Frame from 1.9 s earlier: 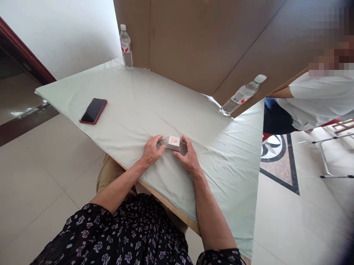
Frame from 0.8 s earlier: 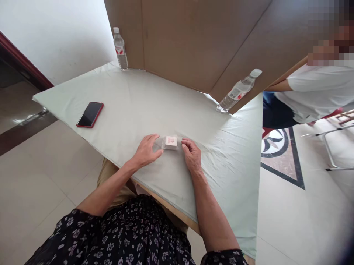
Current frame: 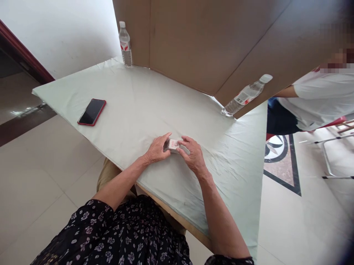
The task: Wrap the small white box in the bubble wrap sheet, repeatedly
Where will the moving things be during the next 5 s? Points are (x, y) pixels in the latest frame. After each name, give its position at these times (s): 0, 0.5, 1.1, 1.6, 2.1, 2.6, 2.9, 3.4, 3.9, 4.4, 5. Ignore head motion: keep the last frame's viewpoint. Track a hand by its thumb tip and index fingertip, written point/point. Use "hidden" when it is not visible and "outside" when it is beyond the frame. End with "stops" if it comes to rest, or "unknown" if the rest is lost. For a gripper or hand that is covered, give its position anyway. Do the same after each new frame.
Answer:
small white box with red logo: (173, 145) (171, 145) (170, 147) (168, 150) (167, 153) (170, 155) stops
left hand: (168, 151)/(172, 133) (167, 151)/(172, 134) (169, 154)/(174, 133) (173, 150)/(174, 143) (171, 147)/(175, 139) (168, 144)/(171, 137) (171, 147)/(171, 139) (164, 143)/(162, 145) (157, 137)/(156, 142) (157, 139)/(159, 136) (165, 142)/(166, 136)
right hand: (178, 148)/(176, 142) (177, 142)/(173, 144) (185, 122)/(182, 124) (191, 118)/(187, 119) (174, 148)/(177, 150) (189, 150)/(189, 151) (185, 148)/(184, 151) (187, 147)/(185, 151) (192, 147)/(190, 152) (197, 149)/(195, 146) (191, 148)/(186, 146)

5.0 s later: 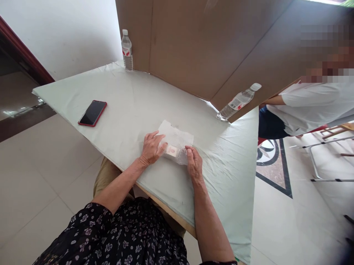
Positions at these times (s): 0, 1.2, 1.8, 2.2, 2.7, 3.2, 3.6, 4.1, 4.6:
small white box with red logo: (171, 151) (171, 151) (178, 152) (205, 159) (205, 159) (205, 159) (205, 159) (204, 159) (174, 148)
bubble wrap sheet: (175, 143) (171, 152) stops
left hand: (165, 143)/(166, 137) (161, 159)/(162, 157) (159, 168)/(163, 158) (160, 168)/(163, 159) (163, 163)/(165, 152) (162, 162)/(163, 152) (161, 163)/(163, 152) (161, 164)/(163, 150) (161, 164)/(163, 146)
right hand: (189, 149)/(184, 147) (177, 164)/(176, 169) (178, 156)/(181, 147) (206, 161)/(215, 152) (172, 162)/(176, 151) (179, 166)/(182, 157) (171, 153)/(170, 146) (203, 162)/(205, 153) (173, 151)/(174, 141)

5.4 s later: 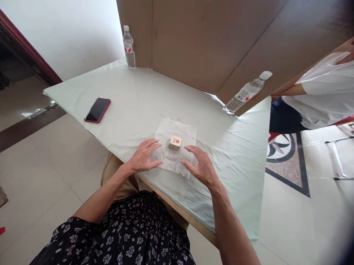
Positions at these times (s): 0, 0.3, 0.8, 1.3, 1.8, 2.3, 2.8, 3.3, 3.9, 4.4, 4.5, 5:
small white box with red logo: (175, 143) (175, 143) (175, 143) (175, 143) (175, 143) (174, 148) (173, 148) (175, 147) (175, 147) (175, 147) (174, 148) (169, 148)
bubble wrap sheet: (175, 146) (174, 145) (177, 137) (177, 136) (174, 146) (174, 146) (174, 144) (176, 136) stops
left hand: (160, 162)/(163, 146) (160, 169)/(167, 156) (173, 143)/(173, 143) (177, 141)/(174, 140) (168, 159)/(165, 157) (163, 160)/(166, 149) (163, 162)/(167, 159) (173, 145)/(171, 148) (174, 143)/(174, 147) (174, 143)/(174, 147) (174, 143)/(173, 146) (163, 141)/(163, 139)
right hand: (181, 160)/(182, 147) (182, 165)/(177, 163) (189, 143)/(188, 145) (183, 141)/(183, 143) (187, 148)/(186, 148) (175, 152)/(174, 142) (180, 165)/(176, 165) (181, 147)/(181, 149) (181, 145)/(181, 147) (187, 144)/(186, 143) (187, 145)/(186, 143) (172, 152)/(170, 146)

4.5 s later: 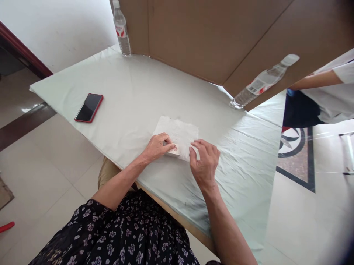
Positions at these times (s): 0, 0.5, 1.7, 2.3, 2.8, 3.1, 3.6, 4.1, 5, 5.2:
bubble wrap sheet: (177, 137) (176, 137) (181, 137) (183, 142) (183, 138) (183, 138) (178, 136) stops
left hand: (173, 144)/(172, 148) (161, 142)/(162, 140) (166, 144)/(165, 144) (170, 148)/(172, 150) (172, 148)/(175, 149) (172, 148)/(174, 149) (172, 148)/(174, 147) (174, 149)/(176, 140) (174, 149)/(179, 141) (174, 149)/(175, 149)
right hand: (188, 147)/(186, 144) (171, 154)/(169, 147) (170, 152)/(169, 149) (196, 157)/(199, 154) (185, 150)/(196, 139) (182, 146)/(193, 133) (176, 148)/(184, 134) (181, 150)/(182, 133) (181, 138)/(178, 126) (184, 130)/(188, 123)

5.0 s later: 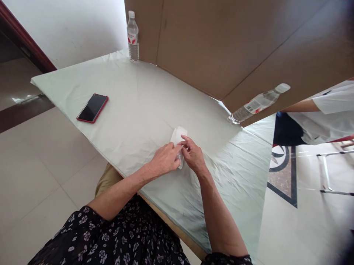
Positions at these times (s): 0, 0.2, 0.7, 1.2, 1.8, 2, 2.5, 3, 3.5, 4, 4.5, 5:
bubble wrap sheet: (178, 146) (179, 147) (180, 148) (176, 163) (177, 158) (176, 157) (175, 154) (174, 155) (171, 156) (172, 152) stops
left hand: (175, 158)/(180, 150) (175, 158)/(176, 158) (174, 158)/(176, 157) (173, 160)/(177, 151) (174, 155)/(174, 155) (176, 152)/(168, 158) (172, 156)/(177, 146) (174, 151)/(175, 149) (173, 149)/(174, 149) (169, 147)/(171, 144) (107, 118)/(102, 109) (103, 108)/(94, 101)
right hand: (183, 148)/(180, 136) (186, 140)/(189, 134) (181, 138)/(181, 140) (182, 168)/(174, 163) (176, 163)/(178, 150) (173, 159)/(176, 147) (178, 141)/(176, 142) (177, 146)/(177, 148) (173, 156)/(172, 157) (179, 169)/(177, 169) (145, 174)/(143, 176) (142, 171)/(139, 174)

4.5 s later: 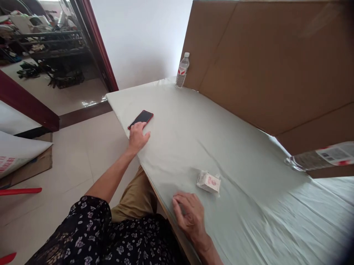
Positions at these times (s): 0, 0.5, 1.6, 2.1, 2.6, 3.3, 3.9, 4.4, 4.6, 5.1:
smartphone in red case: (141, 121) (141, 120) (147, 123) (147, 124) (146, 124) (143, 125) stops
left hand: (149, 133)/(147, 125) (146, 123)/(141, 116) (149, 131)/(148, 114) (149, 131)/(148, 115) (149, 130)/(147, 114) (151, 128)/(146, 116) (202, 184)/(210, 164) (204, 188)/(212, 168) (203, 189)/(213, 169) (204, 189)/(215, 170)
right hand: (176, 199)/(174, 200) (173, 194)/(170, 197) (173, 195)/(170, 197) (173, 195)/(170, 197) (173, 195)/(170, 197) (173, 195)/(170, 198) (231, 200)/(228, 199) (215, 194)/(218, 183) (215, 191)/(215, 183) (215, 185)/(209, 184)

